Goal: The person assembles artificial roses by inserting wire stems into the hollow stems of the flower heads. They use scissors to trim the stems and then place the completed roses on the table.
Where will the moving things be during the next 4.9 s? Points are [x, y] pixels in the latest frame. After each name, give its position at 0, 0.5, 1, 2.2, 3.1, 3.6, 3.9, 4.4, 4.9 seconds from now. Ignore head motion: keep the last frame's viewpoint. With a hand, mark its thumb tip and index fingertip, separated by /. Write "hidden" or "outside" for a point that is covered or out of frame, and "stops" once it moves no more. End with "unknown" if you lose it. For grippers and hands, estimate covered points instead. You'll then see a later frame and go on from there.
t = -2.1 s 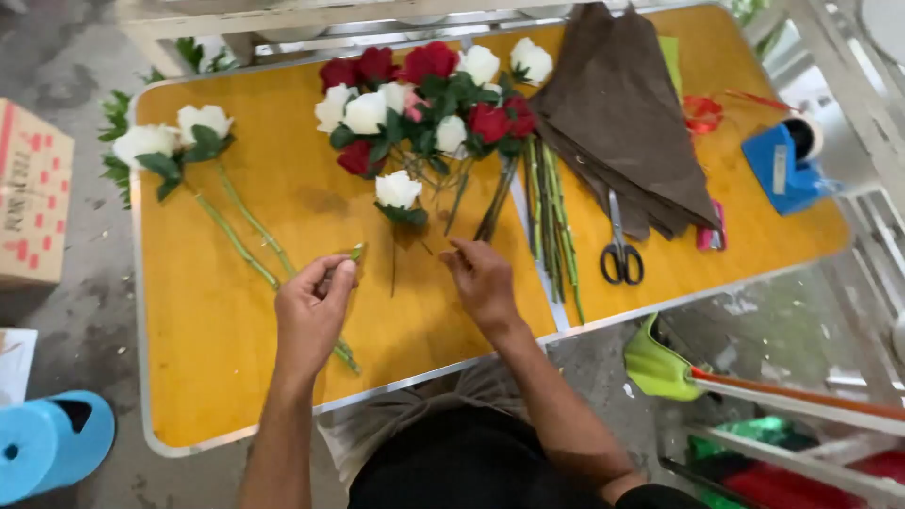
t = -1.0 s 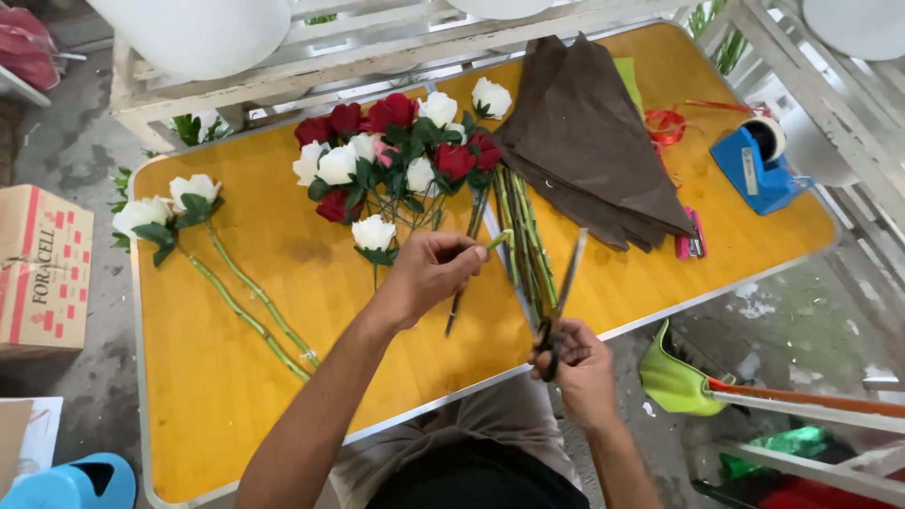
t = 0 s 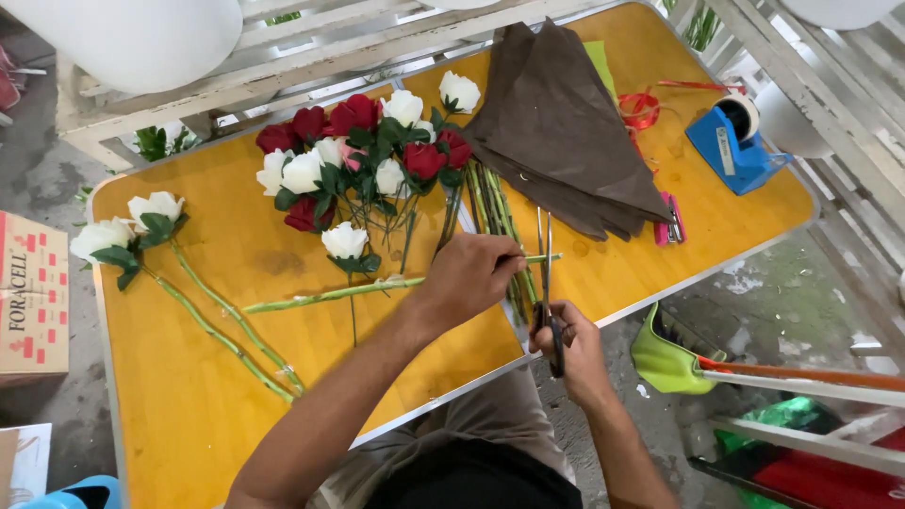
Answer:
black-handled scissors: [547, 300] [572, 291] [574, 290] [569, 297] [569, 300] [570, 293] [545, 283] [570, 251] [555, 265]
green hollow stem: [400, 284] [429, 254] [424, 242] [423, 267] [429, 263] [433, 273] [414, 287] [433, 237] [323, 395]
left hand: [518, 257]/[522, 262] [541, 233]/[542, 237] [544, 241]/[542, 240] [534, 252]/[538, 258] [538, 252]/[538, 260] [543, 252]/[535, 251] [520, 218]/[517, 221] [417, 244]/[426, 250] [326, 302]/[335, 294]
right hand: [531, 326]/[533, 316] [553, 309]/[562, 323] [553, 315]/[559, 318] [542, 317]/[551, 326] [562, 324]/[558, 333] [582, 316]/[563, 330] [513, 310]/[523, 307] [572, 283]/[592, 262] [483, 267]/[482, 262]

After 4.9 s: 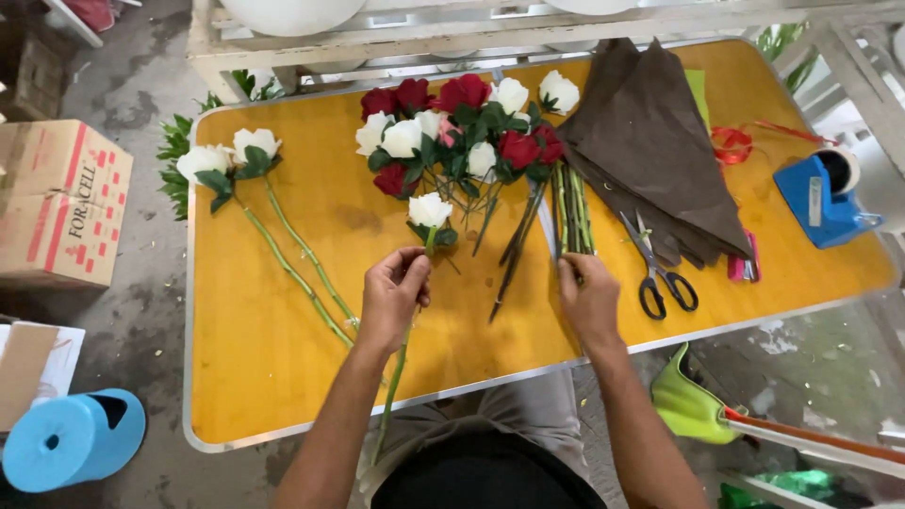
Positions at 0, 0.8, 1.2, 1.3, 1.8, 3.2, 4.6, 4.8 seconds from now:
green hollow stem: [403, 346] [380, 320] [423, 321] [429, 322] [438, 323] [354, 395] [306, 403] [314, 435]
white artificial rose: [430, 216] [427, 203] [640, 178] [657, 196] [627, 194] [537, 187] [471, 169] [440, 187]
left hand: [424, 260]/[430, 255] [380, 329]/[381, 314] [411, 330]/[432, 327] [417, 330]/[438, 328] [429, 324]/[450, 326] [444, 313]/[442, 303] [381, 306]/[387, 291] [374, 328]/[376, 304]
right hand: [562, 262]/[561, 257] [425, 279]/[424, 269] [524, 269]/[517, 261] [525, 267]/[517, 260] [507, 268]/[499, 266] [464, 273]/[469, 281] [471, 252]/[468, 248] [457, 253]/[459, 242]

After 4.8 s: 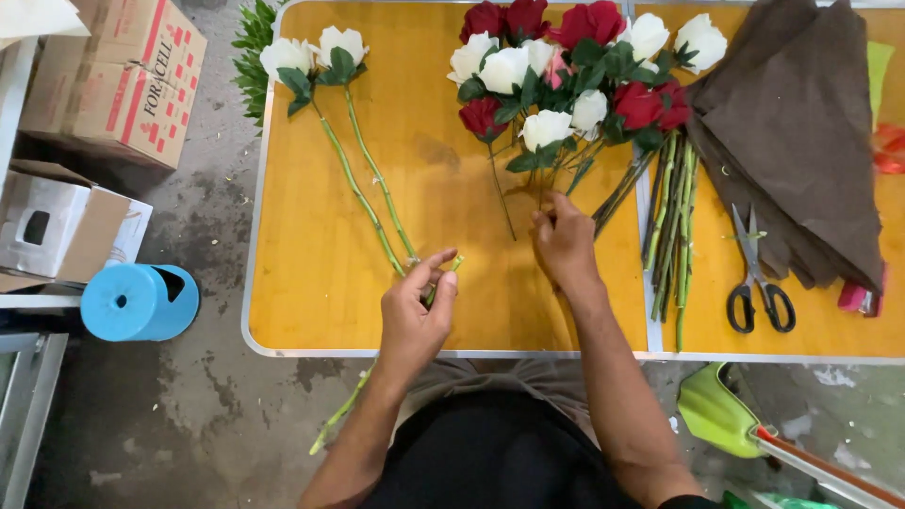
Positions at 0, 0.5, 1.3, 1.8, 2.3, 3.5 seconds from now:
green hollow stem: [372, 370] [421, 297] [413, 353] [423, 352] [424, 358] [416, 347]
white artificial rose: [546, 136] [522, 140] stops
red artificial rose: [481, 117] [471, 126] [818, 174] [845, 163] [831, 164] [735, 177]
left hand: [447, 278]/[453, 252] [444, 276]/[446, 264] [510, 288]/[517, 269] [522, 293]/[530, 277] [522, 294]/[536, 285] [519, 290]/[521, 282]
right hand: [538, 212]/[543, 200] [497, 211]/[499, 209] [577, 248]/[581, 244] [585, 251]/[584, 252] [583, 256]/[582, 259] [559, 266]/[555, 259]

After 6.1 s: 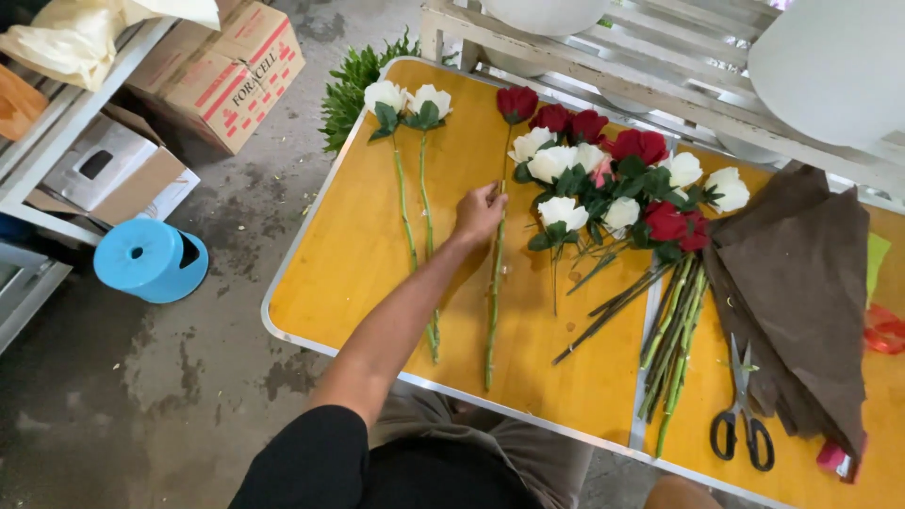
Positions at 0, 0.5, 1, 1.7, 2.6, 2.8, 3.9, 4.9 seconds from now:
white artificial rose: [561, 219] [561, 219] [561, 219] [561, 219] [525, 226] stops
dark brown stem: [605, 317] [605, 317] [640, 316] [603, 335] [441, 265] [445, 251] [558, 322] [558, 322]
long green hollow stem: hidden hidden hidden [683, 361] [683, 361] [683, 361] [694, 334] [711, 342]
left hand: [509, 199]/[503, 186] [503, 222]/[488, 203] [486, 375]/[491, 355] [521, 353]/[529, 344] [448, 259]/[443, 252] [450, 240]/[442, 232] [553, 326]/[551, 308] [513, 350]/[517, 335]

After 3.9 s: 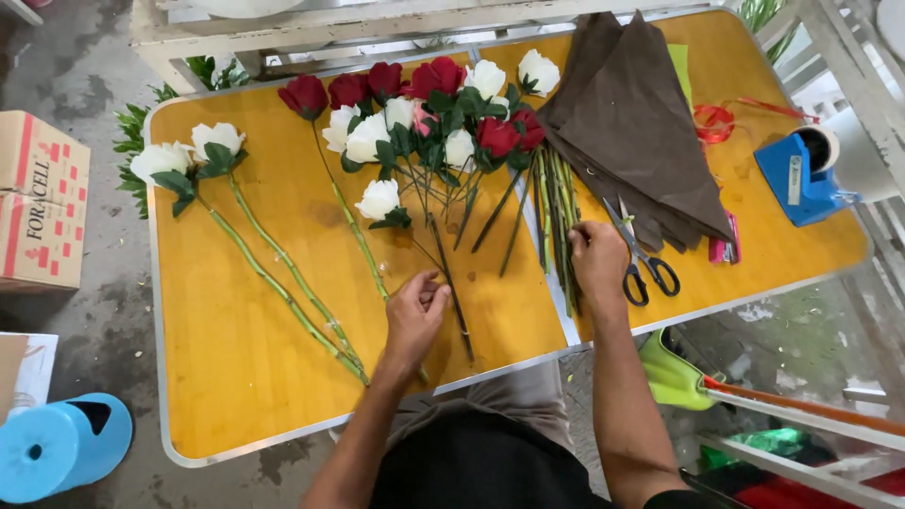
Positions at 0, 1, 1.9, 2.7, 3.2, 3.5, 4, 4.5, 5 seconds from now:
green hollow stem: hidden hidden [355, 358] [348, 403] [345, 399] [341, 397] [343, 391] [346, 392] [385, 324]
red artificial rose: [496, 137] [496, 137] [496, 137] [496, 137] [496, 137] [496, 137] [495, 138] [496, 143] [565, 148]
long green hollow stem: [571, 215] [582, 219] [597, 264] stops
left hand: [447, 287]/[438, 272] [416, 338]/[414, 320] [349, 312]/[346, 300] [325, 344]/[330, 329] [319, 341]/[328, 326] [320, 340]/[329, 326] [325, 340]/[335, 326] [330, 340]/[339, 329] [386, 326]/[389, 305]
right hand: [572, 233]/[574, 231] [584, 242]/[579, 239] [421, 280]/[423, 274] [432, 209]/[442, 206] [409, 183]/[416, 184] [498, 135]/[500, 137] [469, 178]/[475, 215] [491, 198]/[488, 205] [482, 244]/[483, 241]

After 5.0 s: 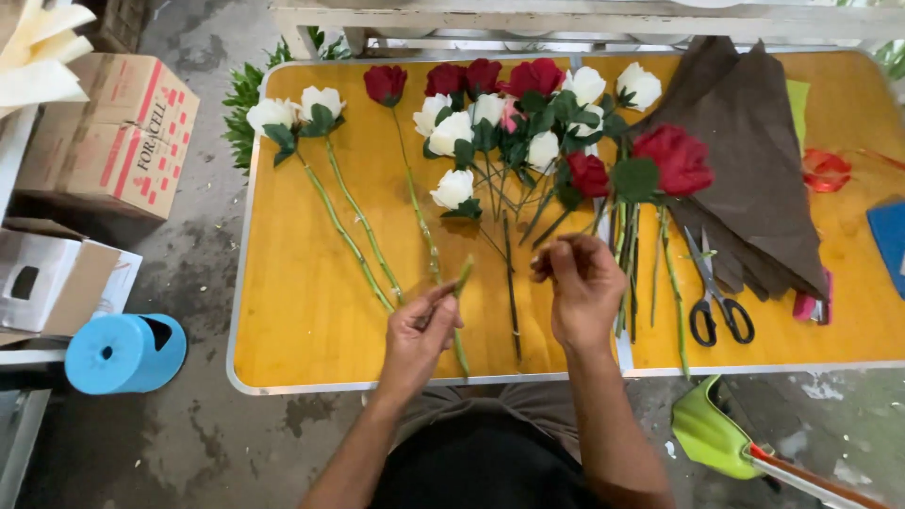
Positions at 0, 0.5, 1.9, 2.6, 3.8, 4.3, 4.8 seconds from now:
green hollow stem: [450, 300] [498, 329] [471, 339] [461, 345] [472, 326] [432, 309] [425, 240]
red artificial rose: [667, 161] [751, 239] [630, 185] [611, 198] [597, 199] [426, 126] [348, 105]
left hand: [451, 301]/[457, 283] [493, 334]/[507, 323] [492, 328]/[500, 317] [484, 335]/[492, 323] [490, 305]/[498, 306] [431, 269]/[435, 248] [410, 193]/[404, 179]
right hand: [561, 241]/[563, 238] [567, 287]/[567, 283] [557, 262]/[552, 264] [527, 269]/[529, 277] [536, 249]/[534, 257] [504, 276]/[501, 261] [502, 304]/[502, 297]

